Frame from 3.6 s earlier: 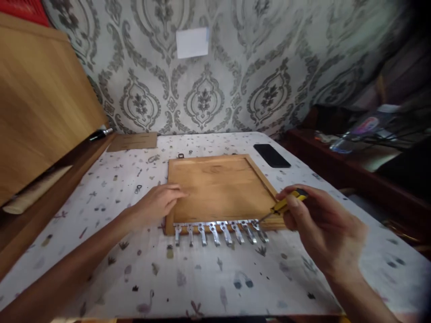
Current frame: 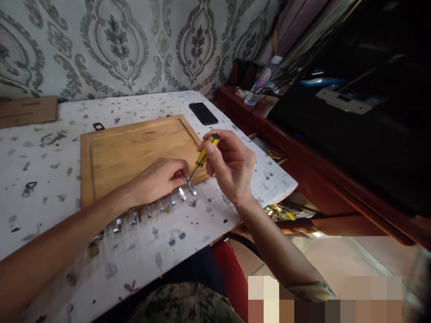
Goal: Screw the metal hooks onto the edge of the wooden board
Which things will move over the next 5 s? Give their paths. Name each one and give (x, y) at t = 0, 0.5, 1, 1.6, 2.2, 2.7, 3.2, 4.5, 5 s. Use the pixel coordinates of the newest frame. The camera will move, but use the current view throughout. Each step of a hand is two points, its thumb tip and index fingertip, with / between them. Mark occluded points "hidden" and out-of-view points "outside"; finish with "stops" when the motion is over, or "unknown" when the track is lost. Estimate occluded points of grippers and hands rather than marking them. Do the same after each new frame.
yellow and black screwdriver: (203, 157) (204, 157) (205, 157) (205, 157) (205, 158) (205, 156) (206, 157) (207, 157) (245, 171)
left hand: (184, 179)/(185, 183) (186, 182)/(184, 183) (187, 182)/(185, 177) (188, 182)/(187, 177) (187, 181)/(185, 177) (189, 183)/(183, 187) (189, 184)/(182, 185) (172, 183)/(184, 190) (164, 184)/(180, 191)
right hand: (202, 141)/(202, 140) (201, 141)/(202, 140) (205, 139)/(204, 139) (206, 140)/(205, 139) (206, 140)/(207, 140) (207, 139)/(207, 137) (206, 140)/(206, 138) (207, 140)/(206, 138) (202, 202)/(198, 182)

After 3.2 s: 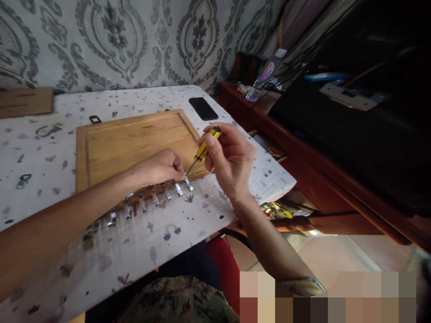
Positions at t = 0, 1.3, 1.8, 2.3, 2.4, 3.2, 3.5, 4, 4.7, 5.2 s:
yellow and black screwdriver: (202, 151) (203, 151) (242, 166) (228, 176) (226, 177) (212, 186) (209, 188) (213, 188) (204, 171) (203, 174)
left hand: (186, 180)/(179, 180) (168, 177)/(181, 185) (161, 178)/(177, 186) (165, 177)/(175, 189) (164, 177)/(175, 189) (161, 177)/(177, 186) (164, 178)/(176, 187) (169, 180)/(176, 190) stops
right hand: (202, 132)/(203, 131) (204, 133)/(204, 132) (198, 197)/(194, 177) (209, 214)/(182, 191) (208, 212)/(181, 188) (210, 189)/(201, 187) (200, 189)/(199, 192) (203, 189)/(198, 189) (186, 177)/(192, 180) (188, 177)/(189, 182)

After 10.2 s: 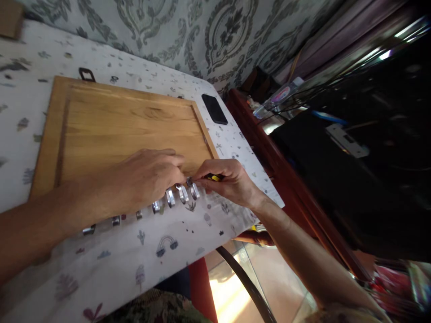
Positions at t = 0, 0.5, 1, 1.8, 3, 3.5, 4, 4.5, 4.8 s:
yellow and black screwdriver: (214, 178) (215, 179) (214, 178) (207, 172) (213, 176) (214, 179) (212, 179) (215, 180) (251, 167)
right hand: (190, 182)/(192, 184) (193, 186)/(192, 186) (192, 186)/(191, 184) (185, 179)/(184, 183) (190, 182)/(190, 183) (192, 183)/(193, 185) (192, 183)/(192, 187) (192, 186)/(191, 185) (255, 145)/(236, 138)

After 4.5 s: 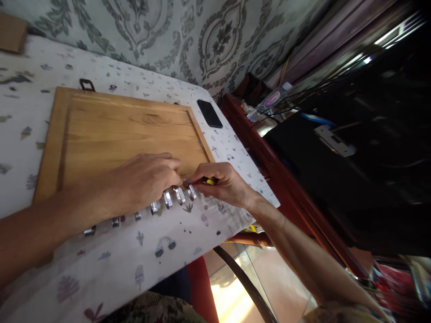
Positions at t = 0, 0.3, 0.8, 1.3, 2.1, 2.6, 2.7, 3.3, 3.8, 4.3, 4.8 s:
yellow and black screwdriver: (210, 181) (240, 168) (224, 164) (220, 164) (227, 162) (228, 159) (231, 161) (236, 160) (236, 159) (240, 162) (239, 164)
left hand: (172, 188)/(174, 194) (172, 184)/(171, 196) (176, 187)/(169, 198) (178, 187)/(168, 199) (174, 185)/(165, 198) (173, 184)/(169, 195) (173, 184)/(171, 194) (168, 178)/(176, 188) stops
right hand: (188, 187)/(187, 187) (243, 147)/(226, 141) (333, 84)/(258, 145) (316, 107)/(245, 144) (244, 141)/(234, 142) (252, 140)/(235, 136) (246, 141)/(237, 145) (251, 141)/(237, 146) (242, 142)/(236, 141) (239, 150)/(240, 148) (231, 157)/(233, 152)

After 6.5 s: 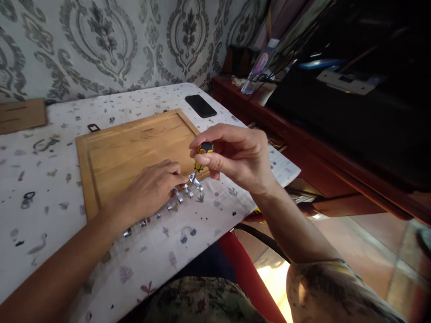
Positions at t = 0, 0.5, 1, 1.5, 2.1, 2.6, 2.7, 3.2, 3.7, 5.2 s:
yellow and black screwdriver: (201, 160) (200, 156) (201, 158) (210, 183) (218, 203) (243, 155) (237, 155) (221, 155) (220, 155) (206, 159)
right hand: (187, 164)/(189, 149) (185, 154)/(193, 143) (191, 159)/(200, 142) unknown

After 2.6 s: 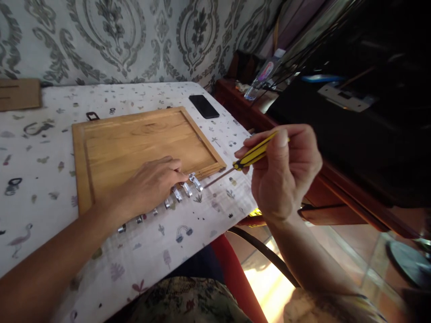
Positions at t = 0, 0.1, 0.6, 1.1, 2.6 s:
yellow and black screwdriver: (249, 157) (243, 156) (227, 155) (226, 155) (213, 157)
right hand: (267, 131)/(259, 143) (267, 130)/(262, 139) (237, 136)/(240, 141) (235, 137)/(232, 139) (218, 151)/(208, 148)

